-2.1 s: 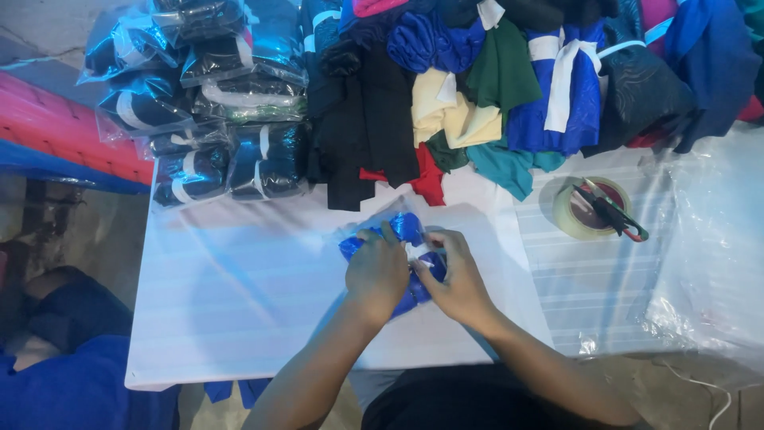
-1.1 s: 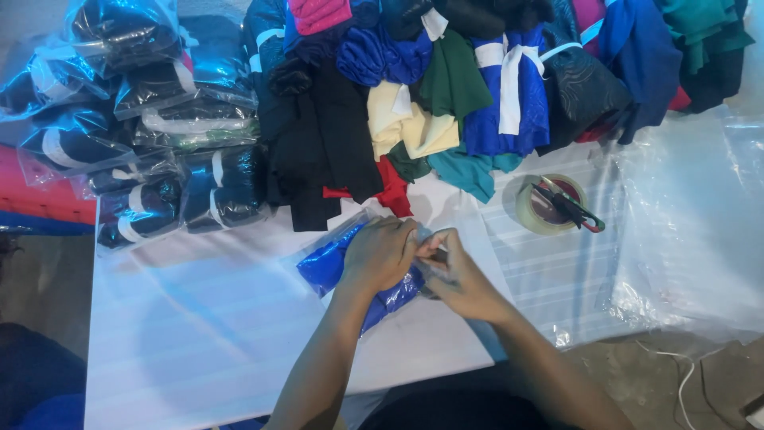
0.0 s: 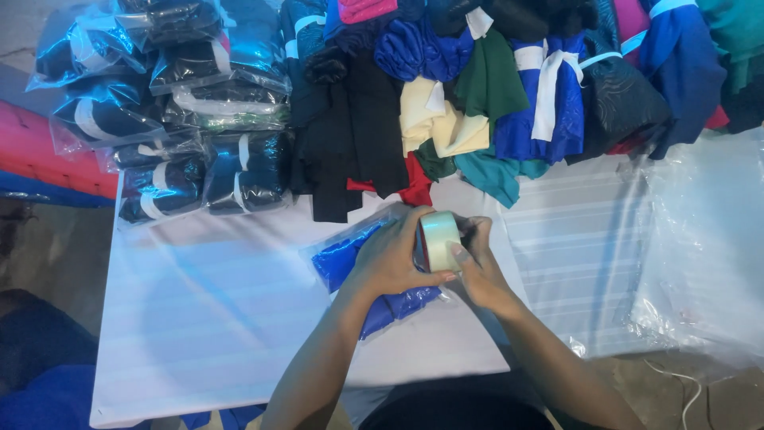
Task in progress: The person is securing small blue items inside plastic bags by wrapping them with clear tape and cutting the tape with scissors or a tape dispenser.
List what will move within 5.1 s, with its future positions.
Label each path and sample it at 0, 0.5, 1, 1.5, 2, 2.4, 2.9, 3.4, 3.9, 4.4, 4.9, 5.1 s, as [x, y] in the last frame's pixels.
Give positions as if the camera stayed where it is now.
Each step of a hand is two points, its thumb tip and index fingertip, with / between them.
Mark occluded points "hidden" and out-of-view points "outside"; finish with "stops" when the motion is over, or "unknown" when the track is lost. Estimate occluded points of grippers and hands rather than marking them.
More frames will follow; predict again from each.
black thread snips with red end: [467, 233] [479, 246] [481, 252] [469, 266] [467, 239] [453, 219] [473, 223] [492, 235] [503, 224] [488, 211] [483, 199] [503, 187]
left hand: [449, 280]/[432, 212] [452, 279]/[432, 214] [452, 280]/[435, 215] [451, 280]/[441, 213] [453, 269]/[439, 207] [442, 254]/[426, 209] [441, 255]/[426, 208] [451, 271]/[434, 200] [440, 267]/[430, 226] [447, 266]/[453, 236] [446, 266]/[454, 226] [443, 266]/[449, 220]
right hand: [453, 237]/[460, 219] [452, 248]/[447, 228] [456, 240]/[454, 239] [469, 243]/[469, 250] [460, 231]/[461, 228] [450, 218]/[449, 211] [436, 219]/[442, 204] [445, 230]/[457, 217] [458, 224]/[472, 209] [443, 213]/[453, 196] [442, 212]/[447, 189] [489, 190]/[484, 180]

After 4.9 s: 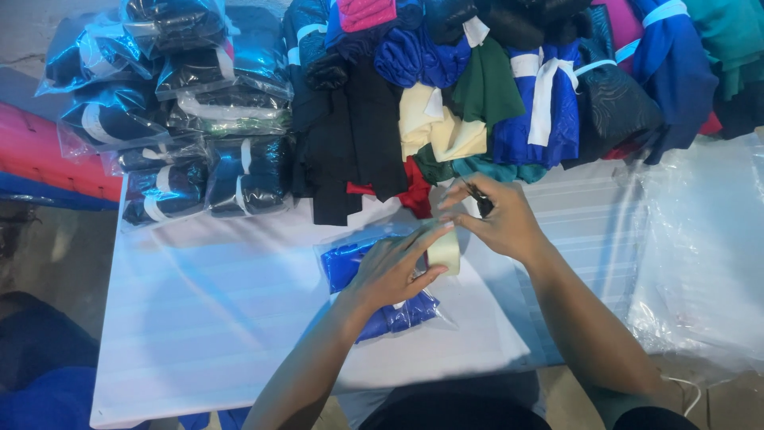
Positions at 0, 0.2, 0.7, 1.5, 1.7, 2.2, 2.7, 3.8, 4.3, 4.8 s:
roll of clear tape: [443, 251] [442, 248] [443, 248] [442, 253] [441, 253] [441, 252] [440, 253] [440, 246] [521, 215] [581, 217]
black thread snips with red end: [481, 201] [501, 189] [497, 232] [469, 227] [470, 226] [473, 227] [461, 228] [479, 236] [542, 221] [576, 223]
left hand: [445, 268]/[453, 228] [443, 267]/[448, 222] [442, 268]/[443, 220] [439, 270]/[438, 219] [435, 268]/[434, 220] [437, 268]/[432, 215] [436, 266]/[428, 213] [441, 266]/[416, 201] [432, 259]/[408, 196] [425, 259]/[412, 204]
right hand: [442, 214]/[447, 191] [487, 192]/[482, 183] [486, 237]/[478, 238] [458, 236]/[460, 247] [459, 235]/[463, 249] [463, 238]/[471, 245] [446, 239]/[470, 246] [471, 269]/[474, 243] [517, 247]/[540, 219] [555, 242]/[584, 207]

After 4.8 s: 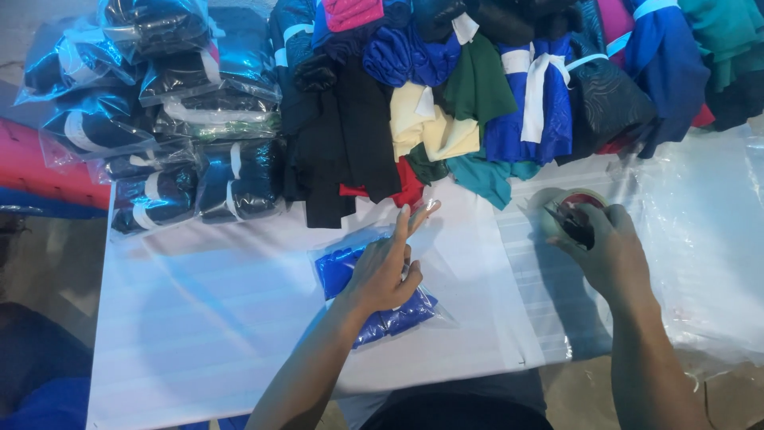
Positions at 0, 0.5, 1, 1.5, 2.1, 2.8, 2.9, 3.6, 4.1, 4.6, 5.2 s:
clear plastic bag with blue fabric rolls: [374, 289] [374, 289] [379, 286] [394, 301] [418, 324] [423, 294] [421, 268] [419, 268] [421, 273] [419, 274] [417, 279]
black thread snips with red end: [571, 222] [589, 232] stops
left hand: [420, 262]/[405, 207] [422, 259]/[417, 199] [418, 260]/[435, 204] [379, 230]/[401, 189] [375, 263]/[386, 226] [375, 254]/[385, 213] [371, 246]/[373, 205] [390, 342]/[386, 328] [392, 341]/[354, 317] [384, 337]/[349, 319] [380, 333]/[338, 323]
right hand: [550, 241]/[579, 205] [452, 268]/[448, 256] [407, 307]/[421, 281] [425, 298]/[427, 268] [447, 305]/[449, 281] [463, 281]/[458, 257] [458, 256]/[472, 242] [479, 334]/[475, 318] [481, 337]/[476, 309] [479, 323]/[478, 305] [474, 347]/[470, 319]

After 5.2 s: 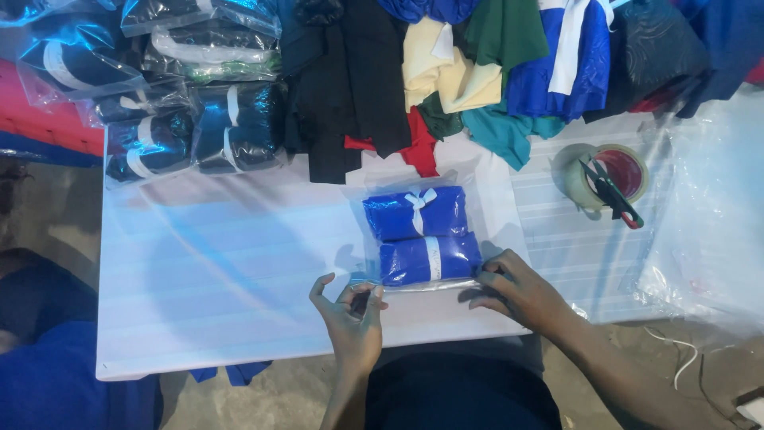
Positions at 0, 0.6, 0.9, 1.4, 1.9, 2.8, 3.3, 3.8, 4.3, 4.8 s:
clear plastic bag with blue fabric rolls: [421, 236] [416, 234] [418, 231] [417, 230] [417, 238] [413, 241] [424, 251] [428, 262] stops
left hand: [381, 289]/[339, 277] [371, 297]/[326, 276] [381, 300]/[330, 271] [375, 294]/[339, 276] [371, 290]/[343, 273] [338, 272]/[314, 259] [381, 266]/[361, 256] [379, 268]/[368, 245] [436, 273]/[418, 227] [433, 273]/[414, 225]
right hand: [477, 306]/[474, 278] [482, 278]/[479, 263] [488, 267]/[498, 254] [489, 270]/[501, 262] [494, 266]/[489, 259] [477, 265]/[472, 254] [482, 246]/[486, 239] [486, 242]/[488, 240] [483, 249]/[486, 236] [446, 219]/[441, 191]

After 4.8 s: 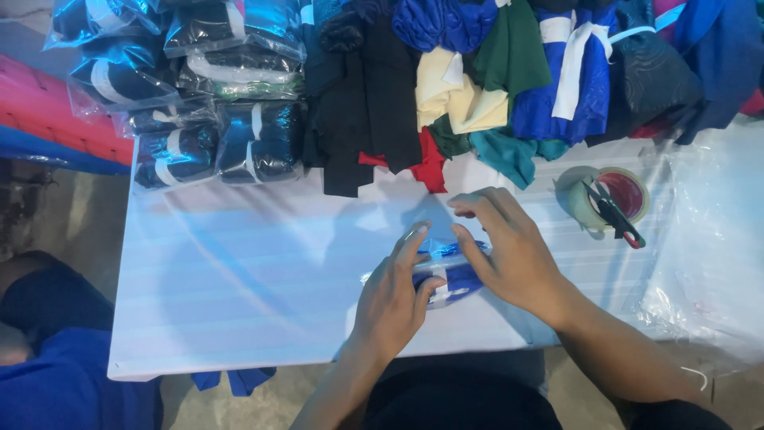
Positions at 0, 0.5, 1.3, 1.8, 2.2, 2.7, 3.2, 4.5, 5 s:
clear plastic bag with blue fabric rolls: [434, 271] [433, 270] [428, 274] [427, 275] [428, 275] [427, 275] [426, 275] [428, 275] [419, 255]
left hand: [442, 281]/[425, 235] [438, 276]/[422, 231] [415, 256]/[413, 259] [411, 257]/[411, 259] [410, 257]/[402, 253] [396, 250]/[394, 244] [405, 255]/[398, 255] [441, 304]/[421, 235] [411, 297]/[412, 266]
right hand: [456, 229]/[451, 204] [442, 221]/[443, 228] [448, 237]/[442, 238] [417, 251]/[411, 250] [418, 248]/[412, 239] [415, 246]/[413, 236] [419, 257]/[407, 229] [442, 302]/[434, 254] [442, 282]/[436, 233]

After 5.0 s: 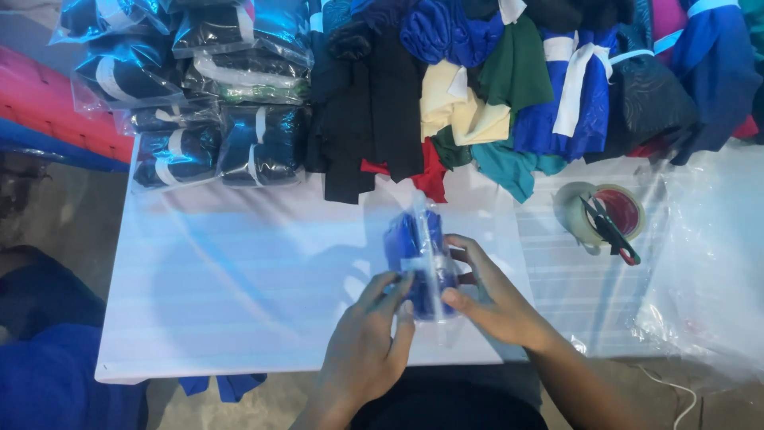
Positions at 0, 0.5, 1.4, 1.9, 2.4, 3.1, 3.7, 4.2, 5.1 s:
clear plastic bag with blue fabric rolls: [420, 265] [427, 272] [422, 262] [430, 264] [442, 266] [429, 264] stops
roll of clear tape: [605, 215] [605, 215] [605, 215] [605, 215] [610, 216] [477, 266] [448, 302] [427, 291] [426, 278]
black thread snips with red end: [610, 231] [610, 231] [610, 231] [610, 231] [602, 227] [534, 283] [497, 258] [521, 311] [481, 243]
left hand: [410, 306]/[412, 276] [401, 238]/[404, 216] [424, 272]/[413, 227] [423, 272]/[413, 228] [421, 266]/[402, 226] [495, 308]/[452, 231] [464, 343]/[416, 255] [450, 326]/[404, 237] [445, 295]/[400, 217]
right hand: [442, 293]/[436, 244] [438, 256]/[422, 224] [436, 272]/[447, 217] [484, 249]/[519, 197] [589, 232]/[604, 221] [522, 288]/[508, 283] [454, 275]/[470, 254] [462, 314]/[499, 297] [428, 248]/[458, 236]

